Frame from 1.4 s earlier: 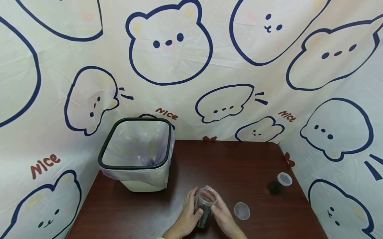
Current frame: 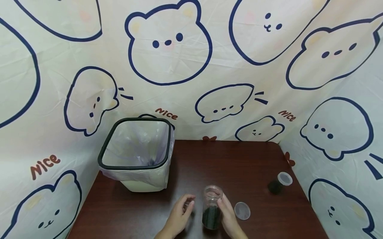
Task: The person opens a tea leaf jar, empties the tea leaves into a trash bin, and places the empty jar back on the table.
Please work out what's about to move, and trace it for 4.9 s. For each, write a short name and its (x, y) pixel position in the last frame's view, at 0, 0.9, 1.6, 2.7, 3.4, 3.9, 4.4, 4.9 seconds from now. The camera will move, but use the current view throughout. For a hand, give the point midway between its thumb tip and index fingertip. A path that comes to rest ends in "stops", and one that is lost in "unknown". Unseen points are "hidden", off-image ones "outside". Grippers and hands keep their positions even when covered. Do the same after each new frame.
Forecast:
open clear plastic jar: (212, 208) (214, 207) (215, 208) (215, 208) (216, 208) (218, 202) (217, 195) (219, 185)
left hand: (192, 199) (179, 202) (170, 197) (124, 174) (95, 164) (97, 159) stops
right hand: (210, 193) (212, 193) (213, 193) (213, 193) (214, 193) (215, 188) (214, 181) (215, 172)

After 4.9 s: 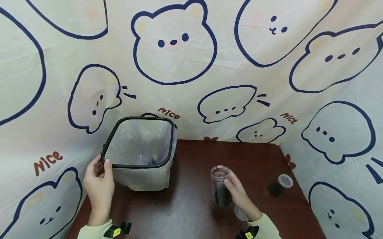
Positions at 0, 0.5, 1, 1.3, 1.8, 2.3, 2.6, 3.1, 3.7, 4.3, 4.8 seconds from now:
open clear plastic jar: (221, 186) (219, 181) (217, 170) (224, 156) (225, 143) (213, 137) (203, 134) (186, 133) (175, 137) stops
right hand: (217, 173) (215, 167) (212, 158) (219, 144) (220, 130) (207, 128) (196, 129) (180, 132) (167, 138) (165, 140) (162, 141)

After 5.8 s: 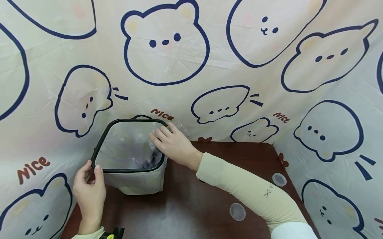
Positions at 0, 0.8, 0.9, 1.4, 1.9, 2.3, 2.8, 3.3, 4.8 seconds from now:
open clear plastic jar: (168, 135) (167, 134) (167, 134) (165, 135) (164, 135) (163, 133) (162, 128) (163, 131) (166, 131)
right hand: (153, 138) (152, 138) (152, 139) (150, 142) (149, 142) (150, 142) (148, 135) (150, 137) (160, 130)

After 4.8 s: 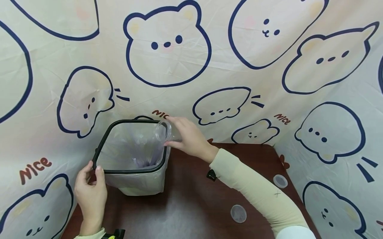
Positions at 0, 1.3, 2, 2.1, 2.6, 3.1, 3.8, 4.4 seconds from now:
open clear plastic jar: (168, 132) (193, 141) (199, 149) (200, 151) (203, 158) (207, 169) (214, 182) (216, 187)
right hand: (161, 131) (185, 134) (192, 141) (194, 142) (198, 151) (203, 162) (211, 175) (212, 182)

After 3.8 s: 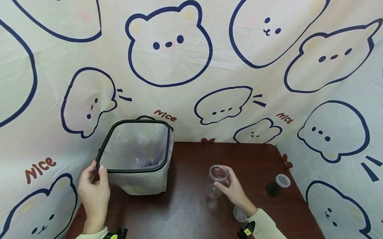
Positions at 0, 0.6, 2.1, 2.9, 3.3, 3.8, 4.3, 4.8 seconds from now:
open clear plastic jar: (216, 181) (218, 186) (220, 199) (219, 202) (222, 202) stops
right hand: (213, 175) (214, 181) (216, 195) (216, 199) (218, 199) (219, 199) (220, 198) (224, 195)

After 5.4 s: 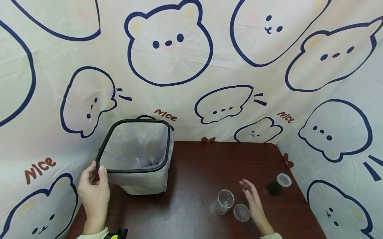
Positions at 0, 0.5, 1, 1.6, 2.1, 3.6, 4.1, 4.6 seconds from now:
right hand: (242, 185) (254, 179) (266, 175) (278, 172) (283, 171) (281, 178) stops

